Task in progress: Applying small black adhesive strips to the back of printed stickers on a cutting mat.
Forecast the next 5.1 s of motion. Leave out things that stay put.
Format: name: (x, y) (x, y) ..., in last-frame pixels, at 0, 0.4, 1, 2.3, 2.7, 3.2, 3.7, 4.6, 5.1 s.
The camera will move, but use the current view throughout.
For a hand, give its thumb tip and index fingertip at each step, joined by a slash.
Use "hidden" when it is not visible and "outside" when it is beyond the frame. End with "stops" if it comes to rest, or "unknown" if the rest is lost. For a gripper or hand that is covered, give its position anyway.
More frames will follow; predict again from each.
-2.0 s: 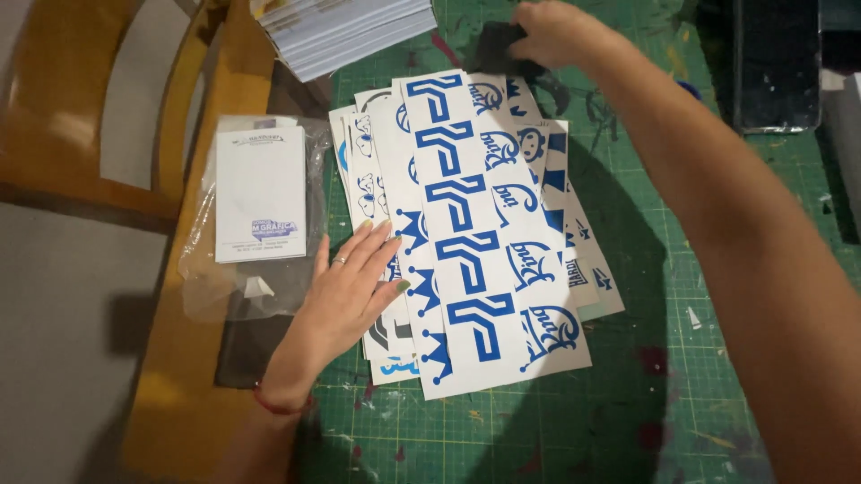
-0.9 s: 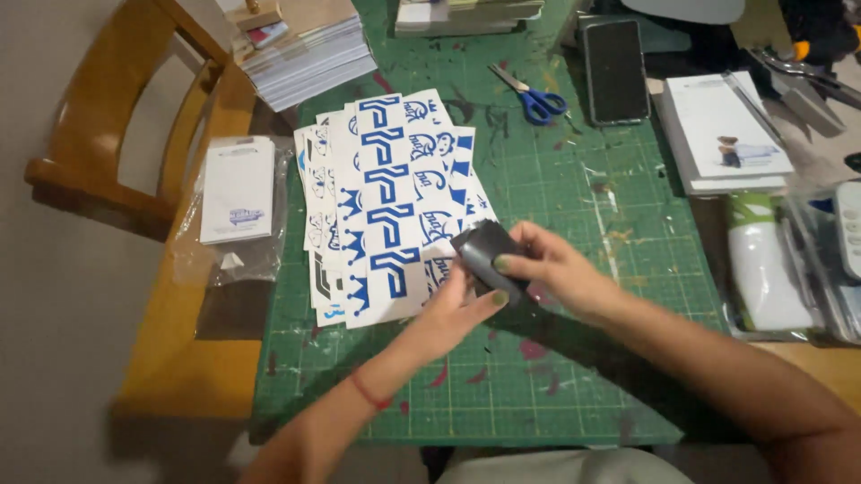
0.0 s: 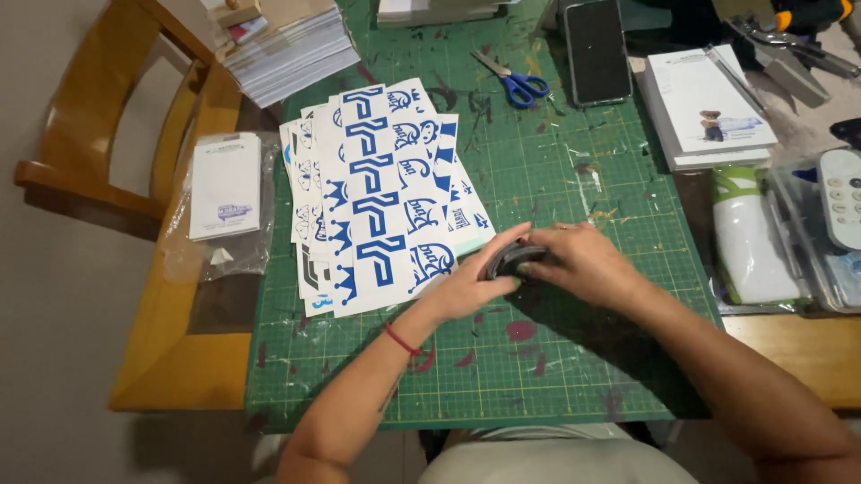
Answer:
stack of black adhesive strips: (513, 259) (500, 247) (506, 243) (483, 229) (491, 231) (488, 234) (509, 241) (508, 244) (485, 249)
black adhesive strip: hidden hidden hidden (500, 221) (508, 229) (541, 219) hidden hidden hidden
left hand: (517, 288)/(526, 228) (504, 231)/(504, 226) (513, 231)/(505, 219) (481, 222)/(460, 201) (494, 226)/(467, 202) (488, 218)/(478, 203) (516, 240)/(499, 214) (518, 238)/(497, 220) (487, 233)/(478, 212)
right hand: (526, 273)/(532, 260) (509, 240)/(513, 221) (528, 220)/(536, 222) (584, 184)/(580, 188) (558, 183)/(556, 173) (554, 197)/(563, 206) (523, 215)/(539, 216) (528, 210)/(537, 202) (547, 206)/(558, 210)

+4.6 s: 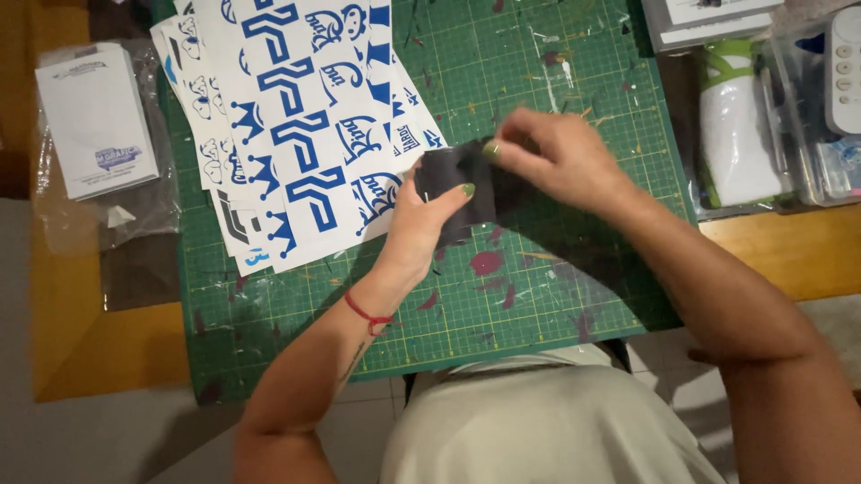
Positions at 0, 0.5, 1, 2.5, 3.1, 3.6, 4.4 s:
stack of black adhesive strips: (455, 191) (435, 190) (451, 190) (439, 191) (435, 187) (438, 187) (423, 186)
left hand: (481, 186)/(459, 168) (447, 182)/(438, 161) (463, 193)/(450, 168) (453, 184)/(445, 163) (448, 180)/(440, 160) (453, 182)/(447, 161) (441, 167)/(432, 153)
right hand: (493, 154)/(503, 145) (515, 149)/(528, 153) (498, 149)/(523, 133) (508, 169)/(531, 164) (499, 218)/(488, 151) (495, 225)/(480, 150) (517, 132)/(508, 118)

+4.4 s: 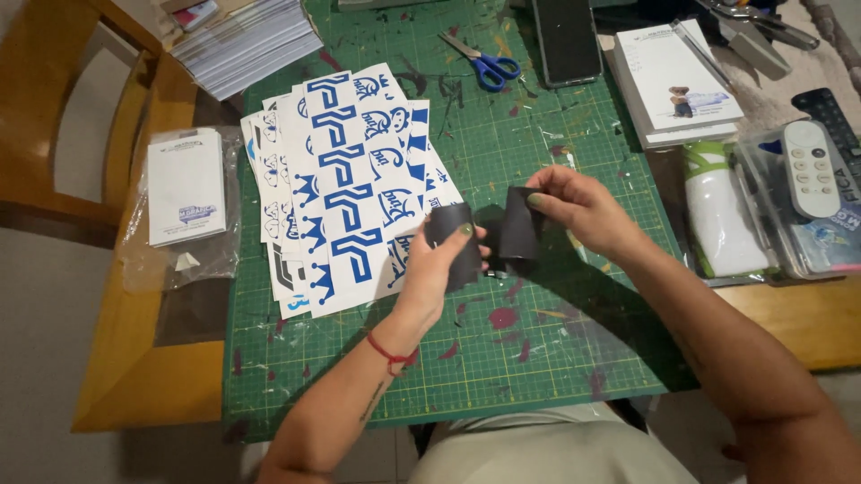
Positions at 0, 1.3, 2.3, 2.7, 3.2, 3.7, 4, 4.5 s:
stack of black adhesive strips: (453, 245) (467, 252) (473, 256) (458, 248) (461, 244) (473, 255) (448, 241) (468, 246)
black adhesive strip: hidden hidden hidden (504, 222) (512, 249) hidden hidden hidden
left hand: (470, 230)/(462, 219) (491, 240)/(482, 229) (494, 252)/(484, 233) (476, 231)/(468, 227) (469, 232)/(469, 221) (496, 243)/(481, 232) (450, 216)/(452, 216) (483, 240)/(478, 225)
right hand: (533, 206)/(526, 195) (525, 212)/(526, 223) (497, 227)/(510, 227) (522, 203)/(525, 214) (515, 228)/(538, 223) (505, 227)/(513, 233) (530, 214)/(537, 228) (518, 213)/(529, 212)

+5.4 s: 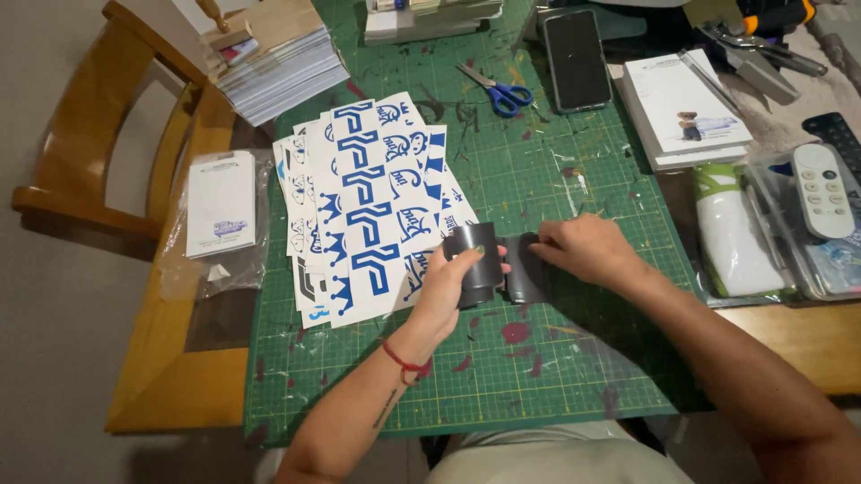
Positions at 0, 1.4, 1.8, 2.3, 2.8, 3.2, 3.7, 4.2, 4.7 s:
stack of black adhesive strips: (475, 262) (479, 266) (485, 273) (463, 258) (478, 267) (477, 277) (468, 263) (476, 267) (486, 280)
small black piece with white tab: hidden hidden hidden hidden hidden hidden (463, 260) (477, 259) (495, 271)
black adhesive strip: hidden hidden (497, 266) (525, 265) (527, 269) hidden hidden hidden hidden
black adhesive strip: hidden hidden hidden hidden hidden (507, 252) (521, 267) stops
left hand: (484, 252)/(481, 240) (498, 256)/(490, 247) (507, 268)/(495, 255) (469, 245)/(473, 237) (494, 259)/(486, 247) (498, 257)/(496, 242) (464, 246)/(458, 223) (486, 262)/(485, 227) (509, 277)/(506, 246)
right hand: (535, 250)/(553, 252) (527, 251)/(550, 249) (516, 252)/(519, 251) (538, 242)/(548, 251) (529, 227)/(540, 239) (527, 237)/(530, 252) (530, 252)/(548, 255) (527, 236)/(544, 242) (513, 259)/(519, 258)

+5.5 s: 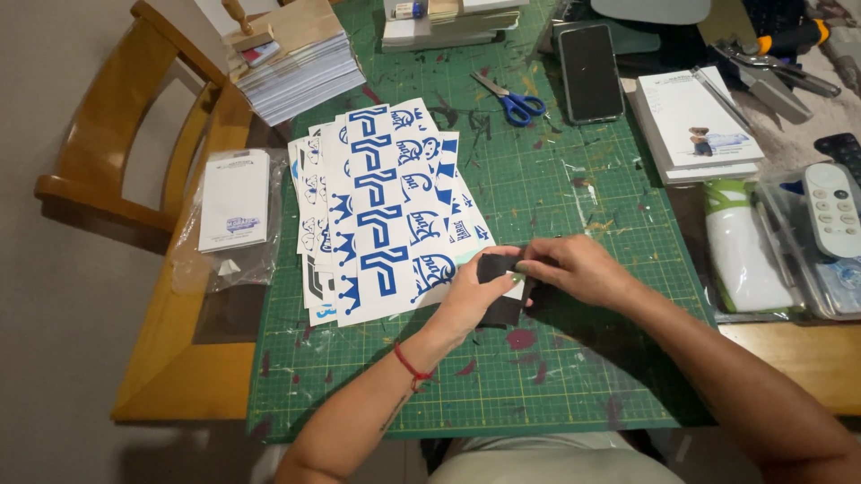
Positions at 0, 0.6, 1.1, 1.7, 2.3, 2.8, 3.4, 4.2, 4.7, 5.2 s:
stack of black adhesive strips: (499, 289) (490, 278) (493, 281) (493, 280) (480, 271) (490, 272) (491, 278) (490, 274) (497, 277) (483, 275)
small black piece with white tab: (513, 282) (510, 274) (515, 273) (528, 266) (557, 224) (565, 213) hidden hidden hidden (581, 215)
left hand: (531, 283)/(526, 252) (516, 271)/(508, 245) (512, 274)/(511, 247) (510, 275)/(510, 247) (490, 258)/(491, 234) (499, 270)/(500, 232) (518, 274)/(510, 241) (503, 262)/(501, 235) (522, 274)/(514, 242) (505, 264)/(498, 239)
right hand: (525, 266)/(527, 272) (522, 283)/(527, 273) (526, 273)/(528, 266) (533, 260)/(532, 261) (558, 226)/(556, 220) (573, 211)/(561, 202) (546, 229)/(550, 214) (585, 221)/(580, 219) (543, 241)/(549, 230) (550, 242)/(540, 234)

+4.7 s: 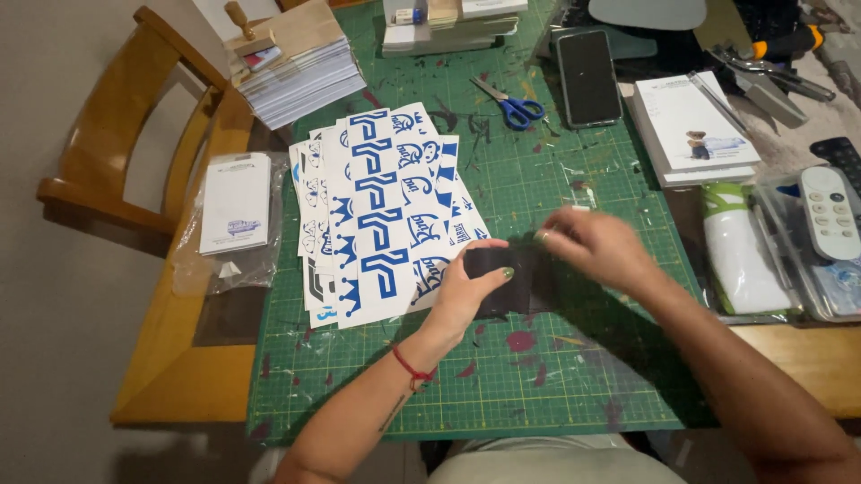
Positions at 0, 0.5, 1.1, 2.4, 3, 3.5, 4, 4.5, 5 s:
stack of black adhesive strips: (495, 280) (481, 277) (484, 272) (478, 277) (483, 272) (479, 270) (481, 272) (494, 284) (471, 268)
black adhesive strip: hidden (531, 257) (533, 277) hidden hidden hidden hidden hidden hidden
black adhesive strip: hidden hidden hidden (528, 246) (534, 279) (530, 283) (530, 283) hidden hidden
black adhesive strip: hidden hidden hidden hidden hidden hidden hidden (510, 274) (534, 260)
left hand: (521, 277)/(512, 245) (504, 267)/(497, 242) (492, 267)/(492, 236) (494, 256)/(497, 243) (494, 264)/(497, 236) (491, 259)/(492, 234) (498, 261)/(495, 236) (520, 278)/(511, 252) (477, 253)/(482, 232)
right hand: (541, 244)/(547, 233) (548, 245)/(539, 237) (540, 265)/(547, 248) (552, 230)/(540, 217) (523, 262)/(525, 238) (523, 320)/(512, 254) (521, 322)/(511, 250) (527, 265)/(530, 263) (549, 242)/(531, 232)

